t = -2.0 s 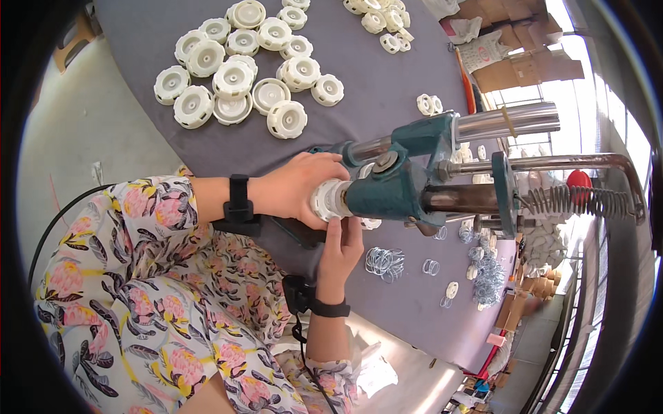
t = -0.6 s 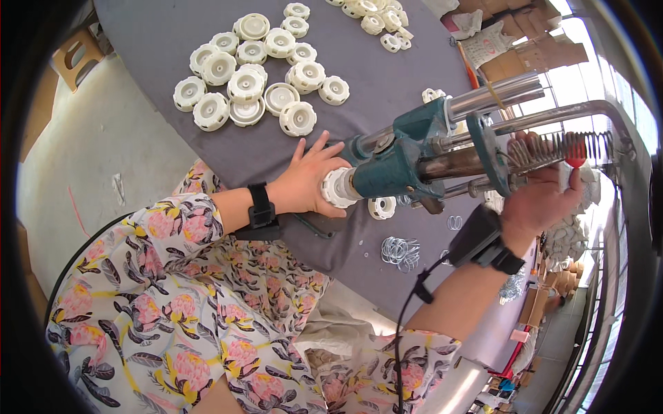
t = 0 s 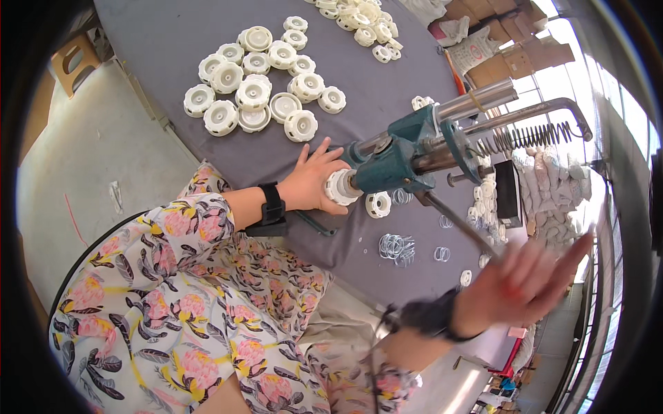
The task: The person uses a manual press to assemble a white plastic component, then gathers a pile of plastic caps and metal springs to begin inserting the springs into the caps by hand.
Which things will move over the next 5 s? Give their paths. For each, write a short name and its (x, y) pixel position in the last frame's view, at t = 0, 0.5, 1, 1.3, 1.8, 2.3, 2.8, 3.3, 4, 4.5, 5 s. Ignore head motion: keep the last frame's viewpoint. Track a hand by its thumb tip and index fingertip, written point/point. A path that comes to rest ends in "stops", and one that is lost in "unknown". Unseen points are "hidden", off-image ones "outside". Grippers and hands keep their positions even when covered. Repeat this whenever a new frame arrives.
press lever with red knob: (468, 236) (394, 260) (383, 237) (394, 248) (497, 175) (508, 173) stops
assembled white plastic component: (341, 186) (348, 186) (352, 190) (345, 191) (310, 125) (334, 97) (334, 97) (337, 115) hidden hidden hidden
batch of assembled white plastic components: (264, 83) (264, 83) (264, 83) (264, 83) (261, 76) (263, 62) (260, 64) (273, 73) (260, 61) (266, 74) (229, 22)
left hand: (340, 214)/(346, 171) (346, 212)/(353, 169) (351, 216)/(359, 172) (345, 216)/(352, 174) (309, 154)/(331, 119) (262, 106)/(285, 58) (224, 126)/(226, 72) (231, 139)/(238, 91) (219, 141)/(234, 94) (293, 87)/(331, 64) (274, 28)/(283, 25)
right hand: (561, 278)/(576, 225) (369, 288)/(406, 264) (352, 249)/(377, 241) (364, 282)/(401, 274) (489, 167)/(502, 155) (374, 260)/(381, 245) (237, 151)/(284, 119) (330, 119)/(353, 121) (284, 99)/(319, 92) (218, 132)/(275, 122) (199, 64)/(245, 43)

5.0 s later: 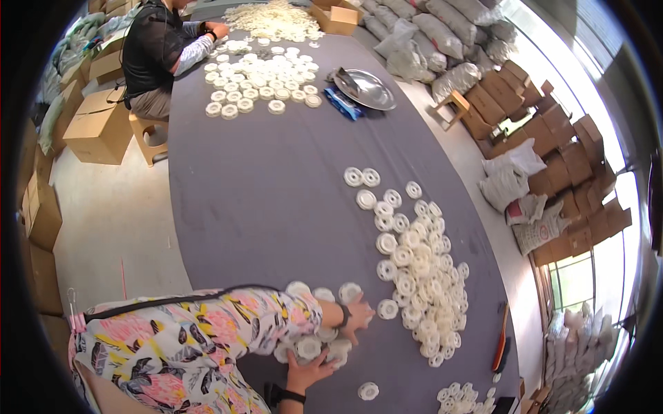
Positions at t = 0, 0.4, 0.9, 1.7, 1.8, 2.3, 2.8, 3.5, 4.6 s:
batch of assembled white plastic components: (319, 326) (264, 177) (243, 148) stops
pile of white plastic caps: (425, 274) (425, 274) (425, 274) (425, 274) (425, 274) (425, 274) (425, 274) (425, 274) (417, 288)
left hand: (353, 342)/(362, 326) (302, 172)/(304, 158) (233, 363)/(251, 370) (222, 267)/(241, 251) (225, 271)/(242, 254) (224, 268)/(241, 250) (220, 270)/(237, 252) (228, 252)/(241, 236) (387, 262)/(405, 248)
right hand: (285, 350)/(326, 348) (270, 207)/(294, 197) (288, 361)/(306, 361) (355, 363)/(371, 371) (371, 364)/(386, 372) (362, 364)/(376, 372) (244, 222)/(284, 194) (422, 388)/(437, 317) (426, 343)/(437, 337)

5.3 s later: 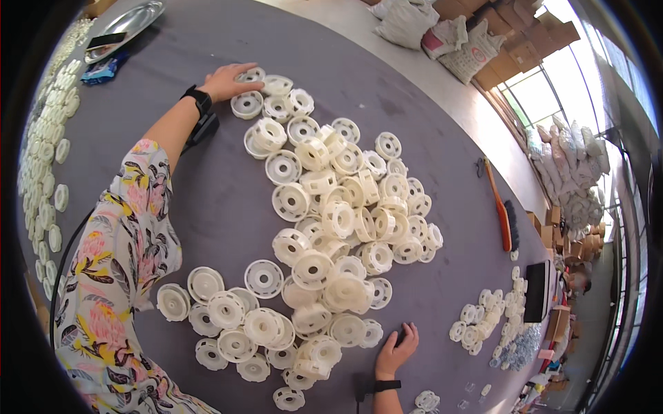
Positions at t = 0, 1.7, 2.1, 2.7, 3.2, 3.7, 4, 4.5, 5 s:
pile of white plastic caps: (326, 228) (340, 305) (355, 311) (326, 319) (349, 325) (349, 325) (339, 302) (391, 378) (373, 402)
left hand: (259, 89)/(251, 64) (388, 227)/(405, 207) (413, 271)/(423, 239) (187, 374)/(180, 329) (197, 302)/(187, 262) (207, 251)/(210, 231) (268, 165)/(265, 138) (288, 336)/(317, 321) outside
right hand: (395, 334)/(405, 326) (405, 340)/(421, 328) (401, 339)/(416, 327) (373, 354)/(395, 344) (345, 395)/(367, 392) (333, 391)/(358, 389) (330, 393)/(356, 390) (333, 389)/(359, 387) outside

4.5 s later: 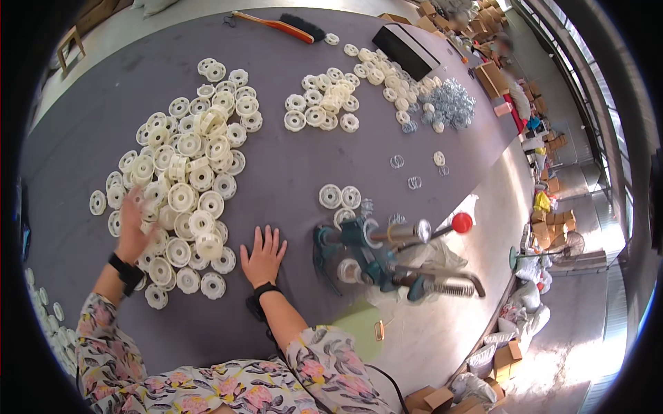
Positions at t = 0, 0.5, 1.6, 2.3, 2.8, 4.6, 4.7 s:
pile of white plastic caps: (184, 181) (217, 160) stops
bunch of metal springs: (396, 221) hidden (399, 248) (321, 309) (307, 298) (289, 294) (288, 293)
white plastic cap: hidden hidden hidden (179, 280) (193, 270) (193, 287) (193, 287)
left hand: (155, 225)/(148, 196) (247, 337)/(253, 315) (254, 334)/(251, 306) (307, 294)/(306, 281) (228, 267)/(219, 247) (260, 257)/(256, 251) (257, 254)/(254, 250)
right hand: (244, 246)/(260, 228) (282, 314)/(295, 301) (397, 245)/(393, 238) (308, 287)/(298, 296) (309, 278)/(297, 287) (292, 277)/(280, 286) (291, 277)/(280, 285)

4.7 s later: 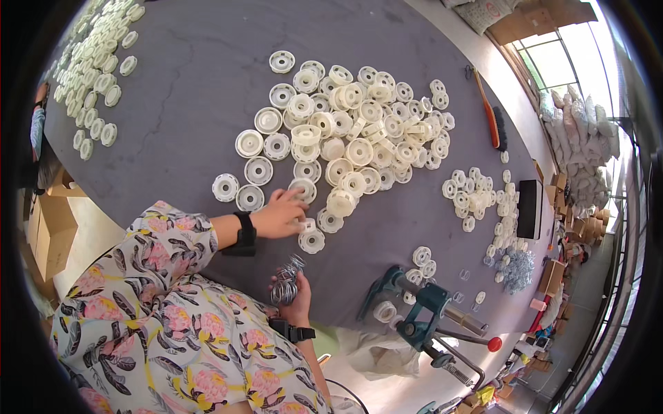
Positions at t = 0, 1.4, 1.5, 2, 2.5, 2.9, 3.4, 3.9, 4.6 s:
bunch of metal springs: (286, 282) (294, 295) (296, 295) (293, 298) (293, 297) (294, 296) (294, 294) (293, 291) (318, 298)
white plastic cap: (311, 240) (311, 240) (287, 262) (277, 260) stops
white plastic cap: (301, 191) (337, 272) stops
white plastic cap: hidden (345, 198) (345, 198) (345, 198) (332, 206) (319, 225) (317, 245) stops
left hand: (300, 227)/(300, 222) (297, 256)/(310, 244) (282, 271)/(299, 261) (320, 222)/(335, 212) (315, 224)/(332, 214) (303, 237)/(319, 229) (304, 225)/(324, 204) (318, 215)/(341, 199) (345, 207)/(358, 201)
right hand: (300, 273)/(284, 268) (309, 291)/(296, 282) (310, 291)/(297, 282) (309, 292)/(296, 284) (309, 292)/(296, 285) (311, 290)/(297, 283) (309, 289)/(297, 281) (309, 285)/(296, 278) (333, 294)/(322, 282)

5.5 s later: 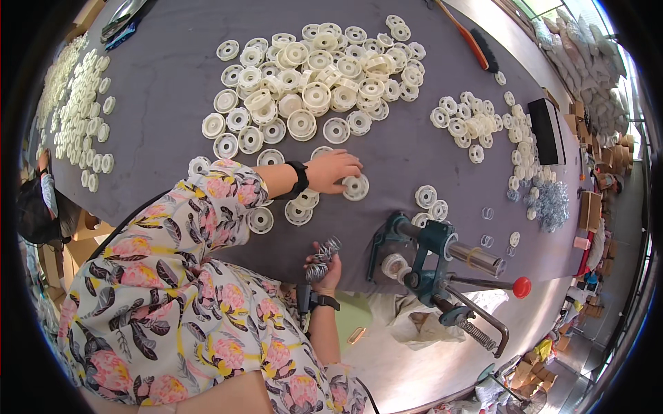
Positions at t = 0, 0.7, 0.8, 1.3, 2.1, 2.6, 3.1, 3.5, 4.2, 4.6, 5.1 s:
bunch of metal springs: (321, 261) (323, 259) (323, 259) (329, 255) (333, 258) (334, 255) (334, 254) (336, 256) (246, 234) (249, 222) (253, 216)
white plastic cap: (355, 187) (348, 202) stops
white plastic cap: (301, 123) (294, 142) (293, 170) stops
white plastic cap: (213, 125) (213, 125) (213, 125) (213, 125) (213, 125) (213, 125) (205, 133) (195, 137) (174, 154) stops
left hand: (342, 182)/(354, 172) (283, 159)/(285, 151) (281, 181)/(289, 167) (247, 161)/(252, 140) (247, 149)/(251, 123) (232, 160)/(233, 141) (220, 148)/(211, 131) (210, 145)/(198, 130) (238, 221)/(240, 207) (236, 219)/(240, 200) (241, 222)/(244, 211)
right hand: (335, 253)/(323, 243) (337, 252)/(323, 241) (337, 252)/(323, 241) (343, 249)/(328, 239) (347, 252)/(330, 242) (349, 247)/(330, 237) (349, 245)/(330, 237) (351, 246)/(333, 239) (251, 220)/(248, 214) (249, 218)/(257, 199) (251, 218)/(263, 196)

